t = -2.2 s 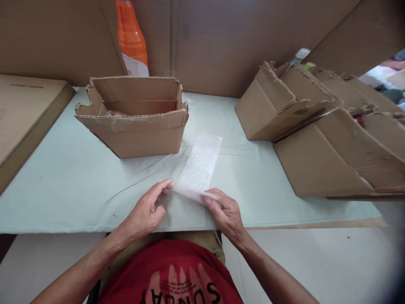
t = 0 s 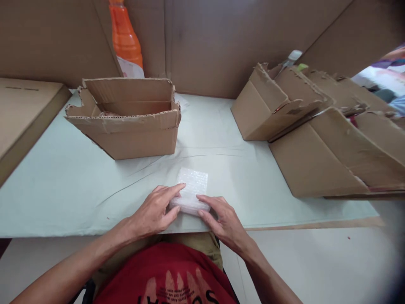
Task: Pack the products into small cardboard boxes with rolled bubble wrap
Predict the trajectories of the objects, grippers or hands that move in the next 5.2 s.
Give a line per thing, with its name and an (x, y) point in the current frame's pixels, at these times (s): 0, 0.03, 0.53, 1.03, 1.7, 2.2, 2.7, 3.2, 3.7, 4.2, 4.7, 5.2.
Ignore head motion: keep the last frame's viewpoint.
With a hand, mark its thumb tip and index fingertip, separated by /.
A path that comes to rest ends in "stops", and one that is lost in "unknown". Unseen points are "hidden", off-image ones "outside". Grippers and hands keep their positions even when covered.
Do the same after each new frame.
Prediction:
small open cardboard box with red snack packets: (127, 118) (127, 118) (127, 118) (127, 118) (131, 159) (117, 163) (175, 159) (207, 156) (311, 165) (306, 158) stops
bubble wrap piece: (191, 194) (191, 195) (193, 186) (195, 197) (294, 133) (150, 152) (333, 160) stops
left hand: (177, 204)/(187, 186) (176, 204)/(185, 185) (172, 193)/(167, 173) (161, 178)/(156, 148) (97, 194)/(105, 177) (83, 195)/(80, 177) unknown
right hand: (201, 207)/(196, 195) (202, 208)/(197, 196) (199, 196)/(196, 185) (199, 202)/(196, 198) (259, 151)/(268, 138) (136, 150)/(145, 155) (199, 176)/(201, 153) (225, 186)/(229, 180) (285, 216)/(307, 203) (285, 210)/(280, 204) (267, 207)/(261, 202) (262, 208)/(255, 202)

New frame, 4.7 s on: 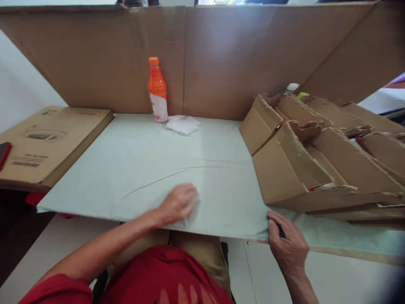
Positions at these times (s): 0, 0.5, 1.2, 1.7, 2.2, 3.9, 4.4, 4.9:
bubble wrap piece: (323, 174) (323, 174) (323, 174) (323, 174) (322, 174) (197, 174) (198, 178) (174, 135)
left hand: (192, 207)/(198, 199) (146, 174)/(148, 167) (144, 178)/(147, 171) (146, 178)/(146, 171) (151, 182)/(150, 176) (198, 166)/(197, 168) (200, 169)/(200, 171) (177, 128)/(173, 128)
right hand: (272, 221)/(266, 216) (267, 221)/(261, 217) (267, 228)/(259, 221) (273, 234)/(264, 226) (323, 164)/(328, 168) (283, 128)/(280, 127) (272, 126)/(273, 130) (280, 73)/(291, 87)

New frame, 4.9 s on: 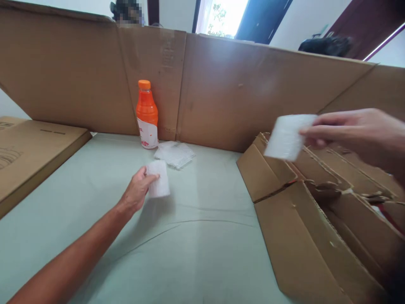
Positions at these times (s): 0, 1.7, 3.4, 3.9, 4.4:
bubble wrap piece: (158, 179) (178, 150) (167, 143) stops
bubble wrap piece: (289, 137) (185, 145) stops
left hand: (162, 173)/(158, 168) (183, 195)/(184, 186) (182, 150)/(184, 145) (168, 174)/(170, 163) (153, 179)/(153, 171)
right hand: (294, 123)/(305, 140) outside unknown

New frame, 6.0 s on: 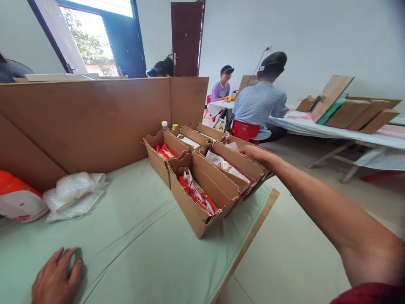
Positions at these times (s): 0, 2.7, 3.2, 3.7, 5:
bubble wrap piece: hidden (105, 288) (103, 294) (79, 278) (21, 198)
left hand: (79, 259)/(77, 251) (89, 288)/(93, 272) (88, 291)/(95, 271) (51, 281)/(64, 259) (30, 288)/(48, 266)

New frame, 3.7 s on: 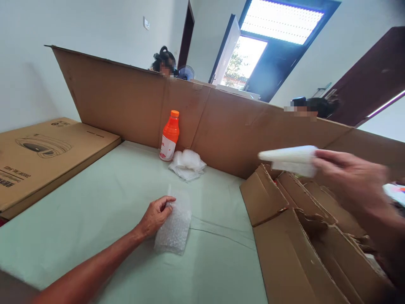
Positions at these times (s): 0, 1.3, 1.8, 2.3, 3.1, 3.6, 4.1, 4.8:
small open cardboard box with red snack packets: (304, 262) (304, 262) (304, 262) (304, 262) (304, 262) (191, 242) (139, 183) (144, 184)
bubble wrap piece: (174, 221) (178, 152) hidden hidden hidden hidden hidden hidden
bubble wrap piece: hidden (191, 167) (190, 161) (192, 163) (192, 163) (192, 163) (192, 163) (191, 159)
left hand: (171, 210)/(175, 203) (163, 202)/(168, 198) (165, 203)/(169, 200) (164, 204)/(166, 201) (117, 235)/(124, 216) (151, 244)/(153, 219) (126, 200)/(118, 187) (125, 201)/(116, 190)

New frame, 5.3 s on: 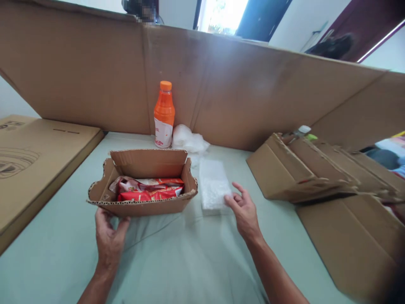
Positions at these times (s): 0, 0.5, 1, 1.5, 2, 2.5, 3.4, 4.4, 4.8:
bubble wrap piece: (215, 186) (224, 256) (218, 246) (219, 248) (214, 265) (219, 282) (204, 167) (155, 174) (155, 174)
left hand: (129, 213)/(109, 198) (185, 278)/(206, 263) (202, 256)/(195, 229) (200, 276)/(209, 256) (195, 257)/(197, 245) (202, 280)/(197, 241) (168, 236)/(174, 225) (170, 237)/(178, 232) (110, 226)/(94, 212)
right hand: (225, 193)/(231, 182) (235, 270)/(227, 247) (242, 299)/(232, 278) (220, 264)/(207, 253) (214, 248)/(212, 234) (221, 275)/(220, 270) (197, 156)/(202, 152) (178, 166)/(178, 169) (203, 207)/(201, 190)

